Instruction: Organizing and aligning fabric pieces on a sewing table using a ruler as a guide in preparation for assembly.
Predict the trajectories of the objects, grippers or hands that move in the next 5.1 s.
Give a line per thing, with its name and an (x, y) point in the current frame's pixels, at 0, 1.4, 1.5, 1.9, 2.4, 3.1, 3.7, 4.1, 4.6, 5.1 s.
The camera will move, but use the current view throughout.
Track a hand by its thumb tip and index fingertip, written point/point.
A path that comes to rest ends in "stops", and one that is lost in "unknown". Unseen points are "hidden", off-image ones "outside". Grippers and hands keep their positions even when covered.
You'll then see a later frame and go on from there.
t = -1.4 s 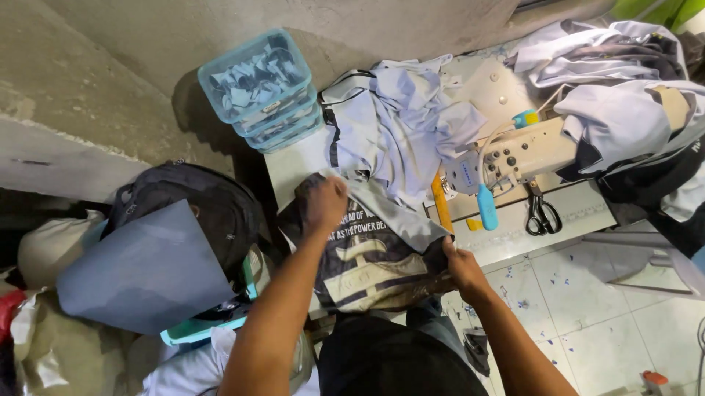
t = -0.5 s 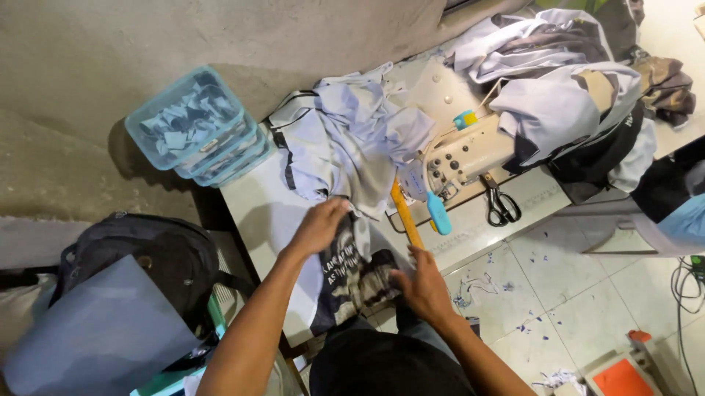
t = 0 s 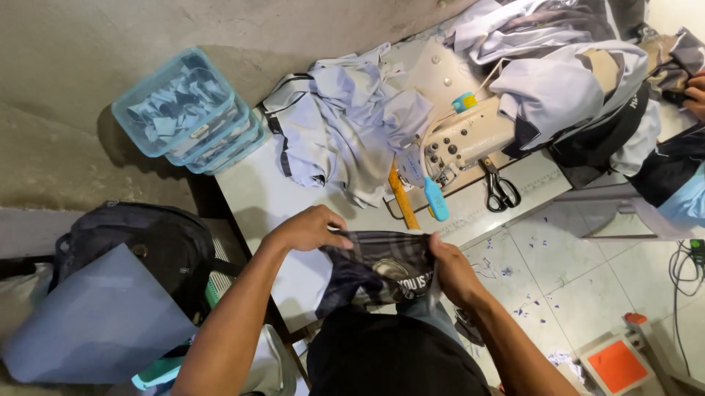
dark and white fabric panel with white slogan print: (380, 270) (696, 3) (592, 44) (534, 92) stops
dark patterned fabric panel with '16 Years in the Service' print and white reverse: (352, 137) (361, 133) (360, 134) (354, 126) (340, 229) (340, 244) (291, 177) (288, 207) (326, 243) (336, 246)
left hand: (349, 244)/(345, 239) (376, 109)/(356, 90) (373, 107)/(360, 90) (302, 155)/(303, 158) (342, 269)/(334, 284) (303, 234)/(302, 230) outside (99, 259)/(111, 246) (288, 265)/(277, 264) (344, 308)/(321, 313)
right hand: (426, 230)/(407, 259) outside (627, 26)/(621, 25) (565, 190)/(572, 190) (355, 261)/(361, 257) (384, 235)/(384, 237) (515, 40)/(532, 46) (441, 194)/(439, 192) (418, 260)/(422, 264) (406, 210)/(400, 207)

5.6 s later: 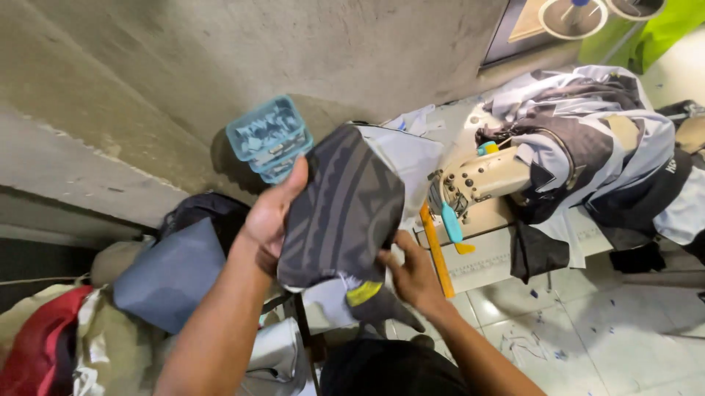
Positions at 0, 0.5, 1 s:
dark patterned fabric panel with '16 Years in the Service' print and white reverse: (344, 220) (363, 204) (375, 200)
left hand: (298, 165)/(347, 187) (277, 107)/(318, 126) (289, 92)/(329, 119)
right hand: (380, 253)/(383, 233) (456, 195)/(445, 210) (490, 182)/(477, 203)

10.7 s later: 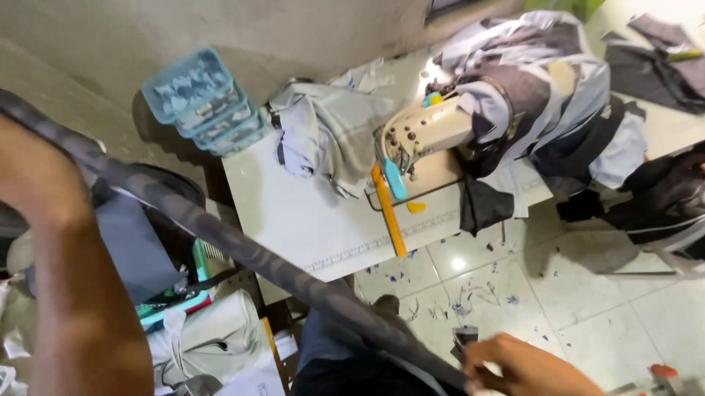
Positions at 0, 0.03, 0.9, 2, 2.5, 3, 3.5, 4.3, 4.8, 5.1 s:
dark patterned fabric panel with '16 Years in the Service' print and white reverse: (237, 244) (240, 243) (300, 219) (303, 212) (315, 222) (318, 228) (321, 225) (328, 232) stops
left hand: (3, 139)/(14, 129) (16, 125)/(27, 117) (287, 143)/(286, 140) (331, 190)/(334, 177) (319, 207)/(307, 192) (320, 222)/(312, 203) (330, 200)/(324, 181) (331, 200)/(324, 181) (339, 214)/(328, 193) (326, 191)/(323, 186)
right hand: (460, 378)/(474, 390) (448, 366)/(461, 374) (333, 279)/(328, 262) (338, 174)/(347, 163) (343, 226)/(346, 213) (352, 222)/(352, 207) (361, 274)/(368, 273) (388, 282)/(385, 288) (363, 233)/(375, 229) (368, 232)/(377, 231)

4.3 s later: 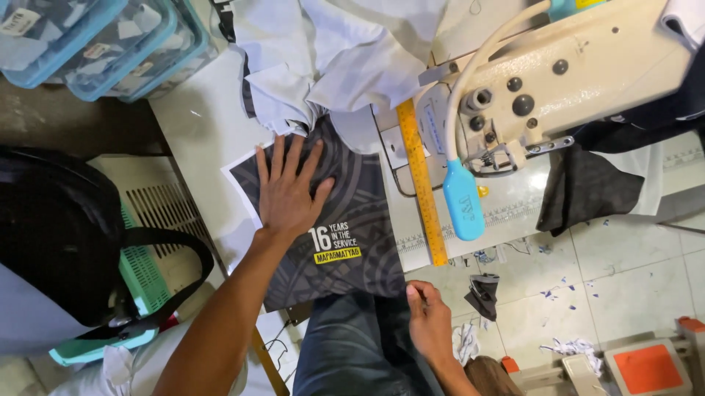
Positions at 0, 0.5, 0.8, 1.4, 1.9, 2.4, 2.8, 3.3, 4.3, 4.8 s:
yellow-orange ruler: (422, 183) (422, 183) (422, 183) (422, 183) (422, 183) (419, 169) (420, 190) (389, 246) stops
left hand: (331, 179)/(319, 142) (344, 201)/(325, 167) (323, 161)/(318, 153) (320, 146)/(322, 149) (325, 146)/(318, 147) (377, 220)/(366, 180) (378, 229)/(365, 182) (377, 231)/(365, 180) (388, 244)/(368, 179) (389, 244)/(369, 179)
right hand: (412, 288)/(407, 288) (381, 228)/(399, 223) (387, 222)/(402, 221) (391, 218)/(399, 224) (393, 220)/(386, 197) (422, 232)/(425, 213) (432, 275)/(439, 260) (402, 322)/(404, 309) stops

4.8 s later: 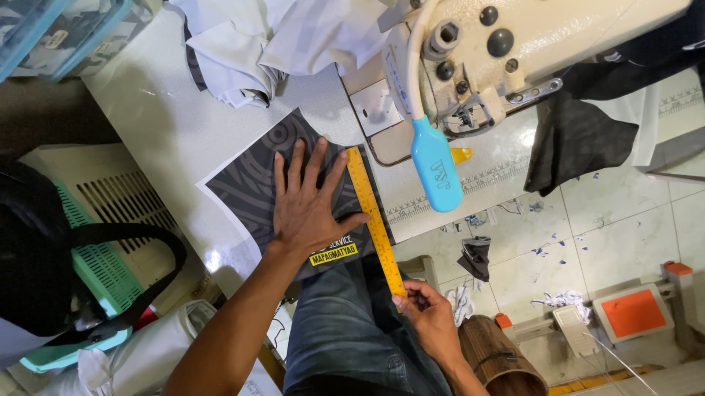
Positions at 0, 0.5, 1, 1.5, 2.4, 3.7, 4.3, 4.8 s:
yellow tailor's chalk: (462, 155) (462, 155) (462, 155) (438, 186) (400, 236) (393, 235) (399, 233) (385, 228)
left hand: (371, 219)/(345, 150) (376, 217)/(350, 149) (375, 218)/(351, 149) (375, 217)/(349, 150) (372, 221)/(346, 151) (374, 231)/(346, 149) stops
right hand: (394, 299)/(397, 286) (635, 289)/(660, 304) (532, 195)/(555, 182) (462, 172)/(482, 144) (408, 244)/(414, 235) (397, 238)/(395, 234) (400, 240)/(404, 229) (397, 234)/(395, 237)

